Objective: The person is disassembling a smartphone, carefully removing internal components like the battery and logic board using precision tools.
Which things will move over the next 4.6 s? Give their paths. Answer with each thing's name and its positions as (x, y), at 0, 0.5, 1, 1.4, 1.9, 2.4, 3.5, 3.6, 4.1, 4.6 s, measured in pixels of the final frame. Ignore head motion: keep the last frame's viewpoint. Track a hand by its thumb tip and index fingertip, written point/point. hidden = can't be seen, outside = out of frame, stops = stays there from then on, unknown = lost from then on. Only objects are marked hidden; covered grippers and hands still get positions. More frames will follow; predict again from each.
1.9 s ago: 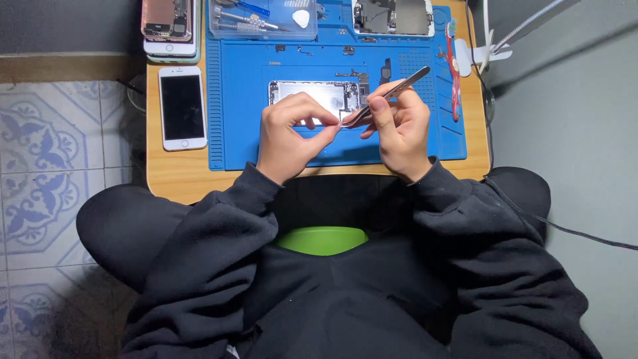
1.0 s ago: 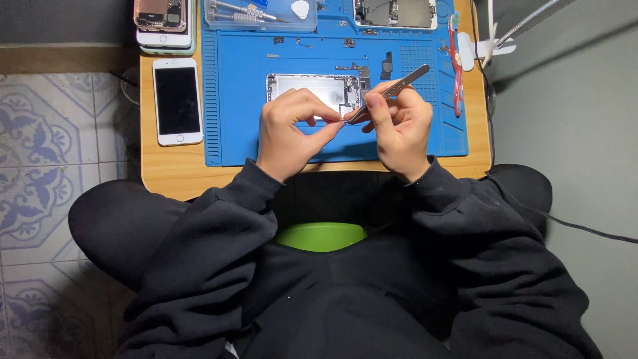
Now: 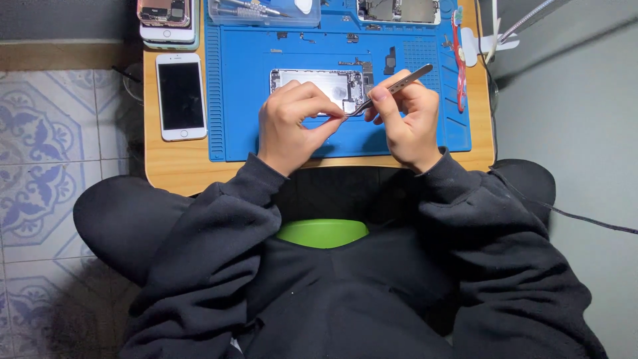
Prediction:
metal tweezers: (391, 90) (401, 95) outside outside (361, 1) (361, 2) (447, 62) (443, 66) (434, 61) (422, 54)
left hand: (341, 110)/(341, 116) (324, 103)/(325, 95) (300, 102)/(295, 103) (296, 106)/(293, 107) (300, 109)/(292, 110) (300, 108)/(292, 110) (297, 110)/(286, 109) (297, 110)/(286, 106) (299, 112)/(293, 57) (286, 112)/(299, 70)
right hand: (378, 86)/(368, 99) (377, 85)/(374, 87) outside/(377, 5) outside/(350, 7) outside/(348, 8) outside/(348, 8) (448, 46)/(443, 38) (444, 51)/(442, 36) (431, 50)/(434, 45) (367, 74)/(362, 70)

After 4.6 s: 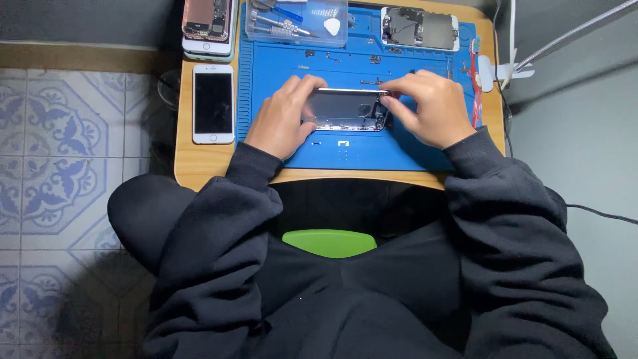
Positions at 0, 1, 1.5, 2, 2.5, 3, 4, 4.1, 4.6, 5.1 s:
opened silver phone housing: (341, 110) (331, 107) (328, 105) (344, 104) (330, 104) (328, 105) stops
small blue screwdriver: (284, 13) (284, 13) (313, 27) (357, 48) (339, 107) (334, 98) (331, 99) (331, 99) (326, 98) hidden
left hand: (308, 125)/(324, 87) (305, 111)/(313, 97) (304, 104)/(314, 91) (309, 114)/(318, 91) (309, 117)/(319, 90) (308, 110)/(316, 91) (310, 113)/(317, 90) (309, 113)/(317, 90) (310, 113)/(315, 93) (305, 107)/(315, 91)
right hand: (387, 95)/(383, 91) (317, 13)/(317, 17) (299, 10)/(308, 6) (365, 51)/(368, 46) (335, 109)/(338, 101) (331, 102)/(340, 95) (328, 102)/(337, 97) (328, 102)/(337, 97) (321, 101)/(336, 101) (320, 102)/(322, 95)

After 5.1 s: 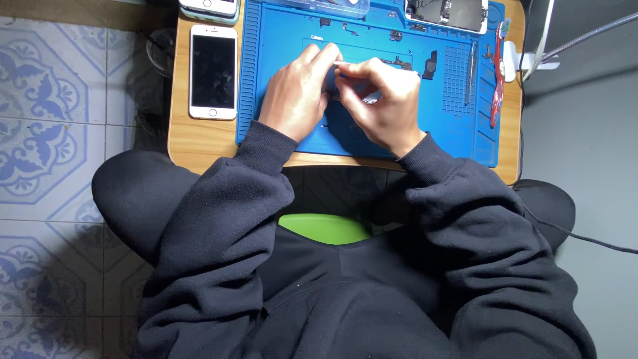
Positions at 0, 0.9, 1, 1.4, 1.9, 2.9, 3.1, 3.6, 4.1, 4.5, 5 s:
opened silver phone housing: (339, 81) (346, 83) (346, 81) (346, 82) (346, 83) (351, 80) (354, 74) (354, 82) (347, 87) stops
small blue screwdriver: hidden hidden hidden hidden hidden (393, 77) (421, 76) (439, 81) (433, 80) (421, 84) (414, 86)
left hand: (319, 85)/(333, 67) (319, 84)/(333, 65) (318, 85)/(333, 66) (319, 84)/(333, 67) (319, 89)/(334, 67) (333, 64)/(339, 53) (332, 57)/(341, 44) (325, 52)/(334, 51) (326, 59)/(328, 57) (377, 105)/(377, 96) (378, 105)/(377, 104)
right hand: (340, 80)/(344, 72) (337, 82)/(338, 69) (343, 80)/(339, 64) (342, 82)/(340, 66) (344, 87)/(338, 71) (403, 64)/(406, 49) (432, 66)/(438, 50) (453, 67)/(461, 52) (446, 67)/(455, 52) (436, 73)/(444, 59) (423, 75)/(433, 64)

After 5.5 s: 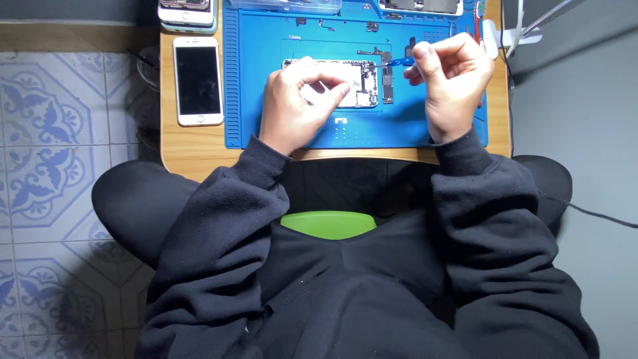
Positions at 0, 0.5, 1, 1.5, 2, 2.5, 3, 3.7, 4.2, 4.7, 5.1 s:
metal tweezers: (443, 43) (443, 43) (443, 43) (443, 43) (450, 49) (456, 53) (458, 33) (455, 42) (427, 61) (422, 62) (419, 63)
small blue screwdriver: (402, 62) outside outside outside outside outside outside hidden hidden hidden hidden
left hand: (348, 84)/(342, 89) (346, 86)/(340, 86) (339, 74)/(332, 76) (332, 71)/(329, 71) (337, 76)/(332, 76) (341, 79)/(334, 83) (350, 82)/(343, 85) (362, 90)/(350, 96) (360, 93)/(358, 98) stops
right hand: (417, 44)/(424, 55) (337, 6)/(340, 6) outside outside (417, 33)/(416, 33) (447, 50)/(454, 45) (464, 29)/(448, 20) (430, 50)/(422, 52) (400, 73)/(390, 79) (394, 73)/(387, 77) (392, 74)/(385, 76)

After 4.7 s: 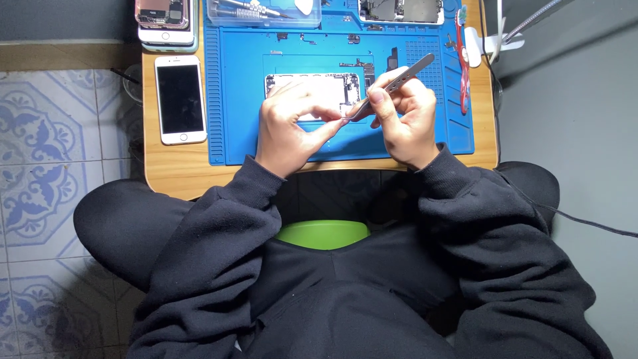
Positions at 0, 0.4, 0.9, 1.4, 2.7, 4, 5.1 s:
left hand: (343, 113)/(341, 118) (343, 113)/(341, 119) (346, 115)/(337, 120) (346, 120)/(343, 122) (343, 113)/(335, 119) (341, 112)/(339, 115) (323, 100)/(318, 97)
right hand: (373, 91)/(367, 93) (371, 91)/(365, 93) (370, 90)/(371, 91) (368, 92)/(368, 93) (371, 89)/(364, 100) (374, 85)/(366, 98) (387, 74)/(381, 88)

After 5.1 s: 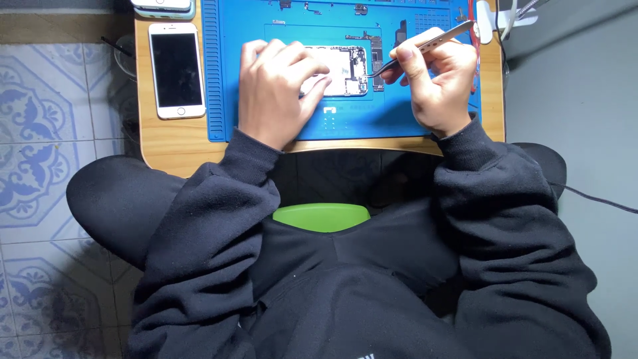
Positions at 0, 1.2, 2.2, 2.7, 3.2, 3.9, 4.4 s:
metal tweezers: (421, 50) outside outside outside (374, 53) (328, 79) (337, 69)
left hand: (330, 72)/(325, 69) (308, 79)/(305, 77) (310, 85)/(304, 76) (302, 77)/(304, 79) (296, 83)/(303, 80) (285, 76)/(291, 71) (285, 74)/(293, 66)
right hand: (400, 44)/(391, 60) outside outside outside (354, 54)/(351, 49) (311, 81)/(310, 80) (318, 73)/(319, 74)

